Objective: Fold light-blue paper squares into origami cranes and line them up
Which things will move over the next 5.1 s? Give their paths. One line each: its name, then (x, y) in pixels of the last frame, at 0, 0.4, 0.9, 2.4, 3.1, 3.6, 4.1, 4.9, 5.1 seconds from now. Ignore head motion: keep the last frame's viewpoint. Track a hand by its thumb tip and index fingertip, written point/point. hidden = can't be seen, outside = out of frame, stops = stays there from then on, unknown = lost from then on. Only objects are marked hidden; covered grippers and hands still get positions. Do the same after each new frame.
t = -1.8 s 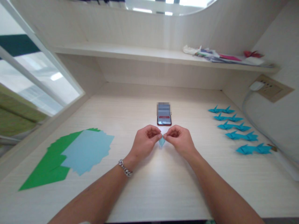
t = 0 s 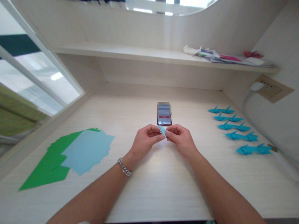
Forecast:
right hand: (166, 133)/(167, 130) (164, 135)/(163, 130) (163, 134)/(160, 130) (163, 133)/(162, 133) (165, 131)/(166, 134) (164, 135)/(165, 131) (166, 134)/(164, 130) (167, 136)/(164, 135) (166, 136)/(163, 135)

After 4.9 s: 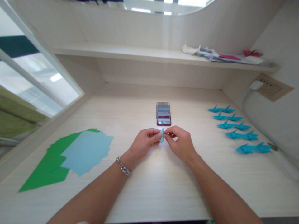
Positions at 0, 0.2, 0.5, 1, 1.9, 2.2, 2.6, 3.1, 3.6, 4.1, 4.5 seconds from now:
left hand: (163, 136)/(165, 134) (164, 136)/(164, 134) (163, 135)/(163, 133) (162, 134)/(163, 133) (163, 133)/(162, 138) (164, 134)/(162, 132) (164, 134)/(162, 134) (162, 132)/(162, 135) (161, 135)/(162, 137) (158, 130)/(158, 132) (160, 135)/(161, 130)

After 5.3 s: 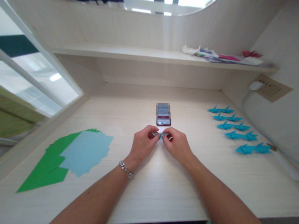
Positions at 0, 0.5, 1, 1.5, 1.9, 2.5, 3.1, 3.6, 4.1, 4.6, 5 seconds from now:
light-blue origami crane: (161, 136) (162, 135) (163, 138) (163, 133) (163, 134) (164, 134) (163, 132) stops
left hand: (160, 135)/(159, 131) (161, 135)/(161, 135) (164, 136)/(162, 141) (160, 131)/(160, 136) (162, 132)/(161, 138) (161, 132)/(161, 139) (158, 131)/(160, 138) (157, 130)/(158, 136) (160, 131)/(161, 136) (155, 128)/(157, 137) (154, 127)/(155, 138)
right hand: (165, 137)/(163, 135) (165, 136)/(166, 140) (163, 138)/(165, 144) (167, 134)/(166, 136) (167, 132)/(167, 137) (167, 131)/(166, 135) (169, 130)/(166, 135) (170, 129)/(170, 135) (168, 128)/(167, 133) (170, 127)/(170, 132) (171, 126)/(172, 133)

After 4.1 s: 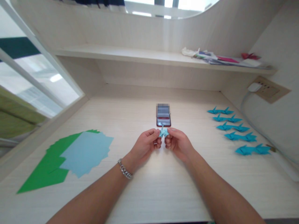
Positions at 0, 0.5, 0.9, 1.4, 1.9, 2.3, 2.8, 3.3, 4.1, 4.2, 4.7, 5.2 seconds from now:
light-blue origami crane: (164, 132) (163, 131) (164, 131) (164, 131) (164, 130) (163, 127) (163, 126) (164, 127) (197, 112) (198, 111) (201, 110) (203, 111)
left hand: (160, 132)/(161, 137) (155, 129)/(157, 138) (154, 128)/(155, 139) (151, 126)/(150, 143) (157, 129)/(155, 135) (155, 128)/(155, 133) (157, 128)/(157, 134) (160, 130)/(159, 137) (165, 139)/(162, 146) stops
right hand: (168, 129)/(167, 134) (170, 128)/(169, 133) (171, 127)/(172, 134) (172, 127)/(172, 134) (173, 125)/(170, 133) (179, 121)/(177, 136) (165, 132)/(165, 130) (169, 132)/(167, 133) (199, 116)/(198, 115) (201, 113)/(200, 113) (205, 112)/(203, 113) (207, 113)/(205, 113)

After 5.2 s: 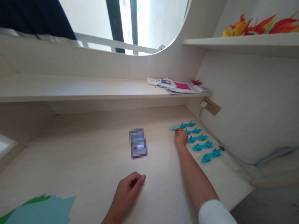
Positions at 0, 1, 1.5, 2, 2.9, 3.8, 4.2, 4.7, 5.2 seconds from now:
light-blue paper square: (42, 213) (42, 213) (42, 213) (42, 213) (47, 216) (145, 180) (145, 181) (146, 181) (142, 175)
left hand: (145, 177)/(143, 187) (144, 178)/(142, 187) (143, 176)/(144, 182) (92, 202)/(92, 193) outside/(56, 217) (133, 187)/(130, 171) (132, 186)/(132, 178) (135, 183)/(136, 177) (134, 176)/(132, 168)
right hand: (178, 130)/(177, 130) (177, 131)/(177, 130) (171, 141)/(170, 141) (165, 163)/(163, 164) (162, 168)/(160, 166) (152, 173)/(153, 176) (152, 175)/(152, 166) (151, 175)/(149, 174) (153, 201)/(147, 173)

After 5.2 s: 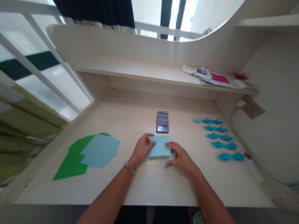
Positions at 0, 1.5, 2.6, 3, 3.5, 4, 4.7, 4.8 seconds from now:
left hand: (156, 143)/(155, 137) (157, 141)/(158, 139) (158, 143)/(160, 143) (159, 143)/(161, 142) (157, 141)/(159, 140) stops
right hand: (166, 164)/(166, 144) (166, 142)/(165, 139) (164, 142)/(160, 141) (162, 142)/(160, 141) (163, 139)/(163, 137) (164, 139)/(163, 136) (163, 137)/(163, 138) (164, 136)/(163, 139)

